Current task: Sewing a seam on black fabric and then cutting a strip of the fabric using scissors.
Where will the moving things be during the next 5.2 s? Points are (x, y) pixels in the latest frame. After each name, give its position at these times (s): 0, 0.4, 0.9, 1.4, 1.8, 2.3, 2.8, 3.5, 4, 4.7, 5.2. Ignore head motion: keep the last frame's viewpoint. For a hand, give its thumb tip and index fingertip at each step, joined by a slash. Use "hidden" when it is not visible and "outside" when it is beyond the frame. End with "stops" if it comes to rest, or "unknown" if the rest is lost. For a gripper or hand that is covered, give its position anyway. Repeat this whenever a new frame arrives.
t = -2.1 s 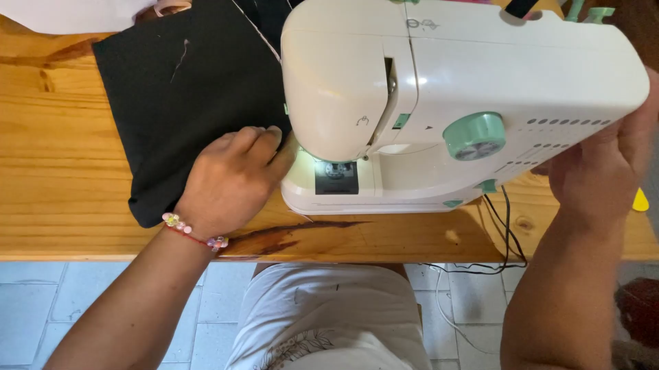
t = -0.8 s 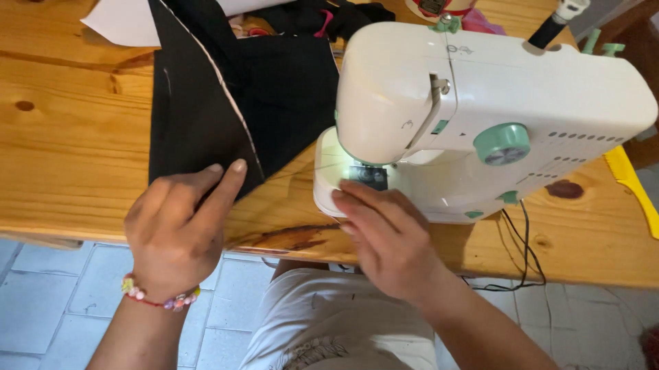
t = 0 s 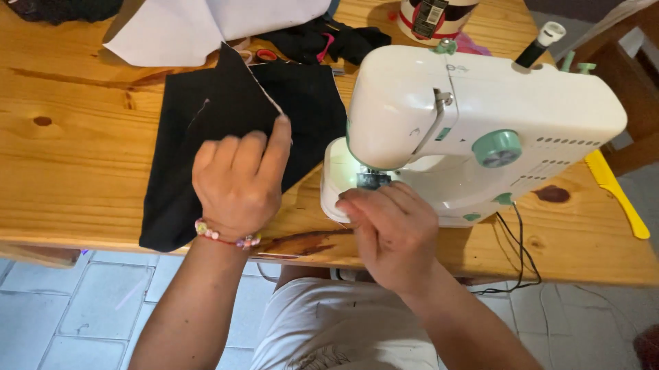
black fabric piece with pink lining: (237, 123) (240, 124) (166, 164) (135, 194) (178, 194) (178, 206) (175, 211) (178, 212) (153, 198) (187, 203) (169, 119)
left hand: (280, 141)/(286, 119) (323, 110)/(327, 97) outside/(9, 328) outside outside outside (151, 199)/(149, 205) (187, 222)/(187, 200) (189, 216)/(195, 217) (57, 282)/(53, 250) unknown
right hand: (342, 202)/(339, 200) (373, 189)/(366, 187) (227, 169)/(238, 103) (115, 126)/(123, 108) (224, 177)/(217, 168) (245, 181)/(236, 164) (255, 187)/(246, 165) (250, 181)/(251, 182) (211, 224)/(215, 192) (242, 176)/(231, 174) (147, 189)/(133, 179)

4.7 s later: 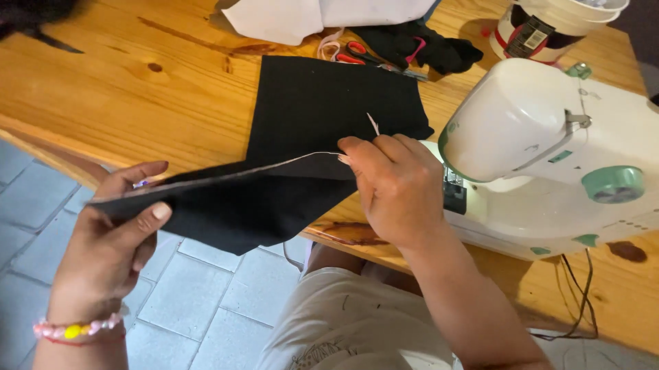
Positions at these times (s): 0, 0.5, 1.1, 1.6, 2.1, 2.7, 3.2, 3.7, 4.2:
black fabric piece with pink lining: (288, 164) (344, 78) (335, 140) (347, 124) (345, 134) (351, 130) stops
right hand: (356, 149)/(343, 146) (316, 135)/(302, 124) (372, 222)/(372, 230) (416, 223)/(415, 230) (423, 230)/(429, 221) (530, 166)/(507, 163) (506, 174)/(512, 177) (438, 239)/(434, 229) (435, 239)/(424, 253)

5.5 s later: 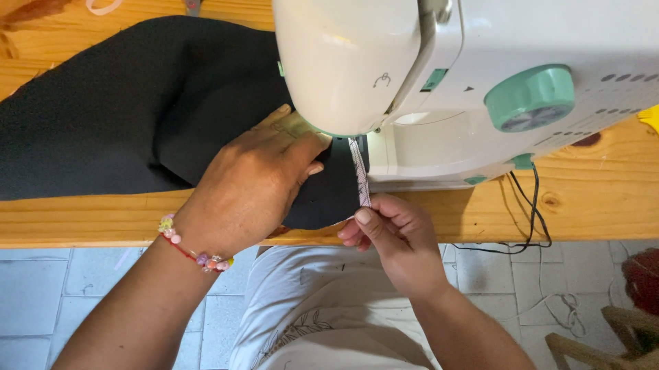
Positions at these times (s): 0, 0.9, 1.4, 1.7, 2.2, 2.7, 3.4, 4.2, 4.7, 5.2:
black fabric piece with pink lining: (175, 115) (186, 111) (187, 108) (186, 106) (185, 106) (184, 103) (183, 101) (181, 98) (178, 96) (176, 93)
left hand: (311, 159)/(313, 156) (310, 145)/(324, 147) (313, 135)/(314, 143) (311, 134)/(300, 147) (316, 127)/(308, 135) (342, 210)/(336, 170) (326, 182)/(334, 166) (327, 188)/(334, 161) (319, 191)/(337, 160) (321, 186)/(335, 155)
right hand: (358, 211)/(349, 231) (354, 185)/(347, 190) (356, 182)/(348, 185) (359, 180)/(346, 181) (363, 177)/(347, 175) (362, 173)/(347, 170) (374, 180)/(355, 176) (365, 177)/(354, 169) (357, 180)/(353, 166) (356, 178)/(353, 160)

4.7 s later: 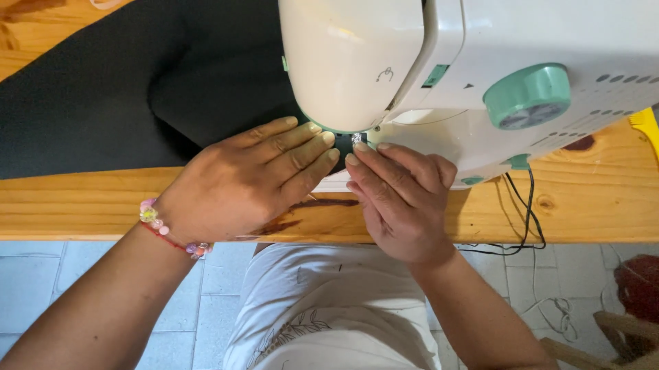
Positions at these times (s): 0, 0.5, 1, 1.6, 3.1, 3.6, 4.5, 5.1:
black fabric piece with pink lining: (175, 87) (174, 85) (175, 80) (176, 77) (164, 72) (154, 73) (147, 72) (142, 76)
left hand: (314, 186)/(333, 156) (316, 181)/(331, 150) (309, 162)/(329, 142) (311, 149)/(327, 136) (299, 126)/(304, 135) (300, 142)/(319, 134) (296, 132)/(297, 143) (302, 133)/(292, 139)
right hand: (352, 176)/(348, 162) (351, 174)/(348, 156) (352, 183)/(353, 159) (363, 193)/(362, 172) (496, 163)/(497, 174) (489, 166)/(493, 176) (443, 182)/(421, 163) (404, 104)/(384, 131)

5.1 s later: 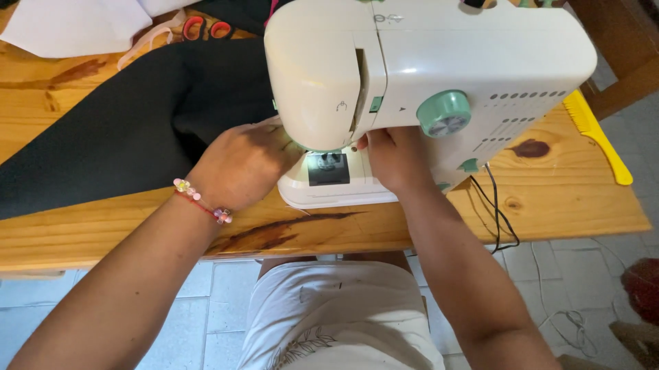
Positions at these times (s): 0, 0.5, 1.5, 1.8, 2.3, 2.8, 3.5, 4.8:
black fabric piece with pink lining: (170, 118) (155, 113) (166, 114) (160, 117) (116, 130) (74, 135) (186, 134) (272, 147)
white and mint sewing machine: (415, 99) (415, 99) (415, 99) (415, 99) (415, 99) (415, 99) (375, 104) (547, 132)
left hand: (296, 155)/(288, 160) (288, 134)/(298, 135) (296, 116)/(307, 112) (288, 114)/(298, 111) (258, 143)/(252, 144) (229, 131)/(227, 133) (253, 137)/(257, 121) (401, 173)/(409, 178)
right hand: (378, 127)/(364, 150) (391, 129)/(384, 120) (558, 88)/(573, 53) (566, 99)/(591, 54) (327, 194)/(310, 181) (287, 178)/(287, 173) (296, 205)/(291, 170) (428, 204)/(449, 176)

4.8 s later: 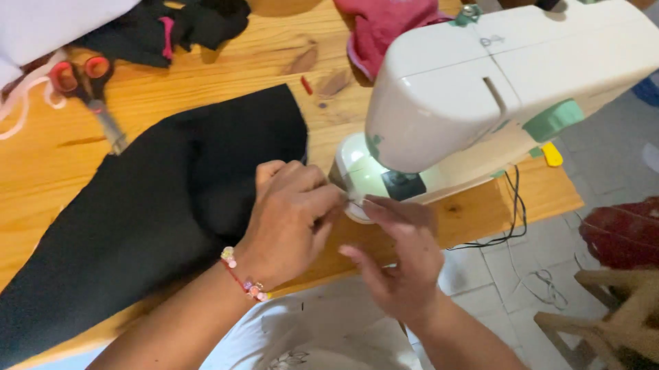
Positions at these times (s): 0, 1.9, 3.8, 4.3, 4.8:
black fabric piece with pink lining: (170, 211) (26, 196) (107, 243) (51, 258) (53, 267)
black and red scissors: (95, 103) hidden (301, 237) (333, 285) (288, 337)
right hand: (354, 242)/(373, 205) (212, 236)/(207, 202) (317, 264)/(335, 255) (331, 345)/(330, 335) outside

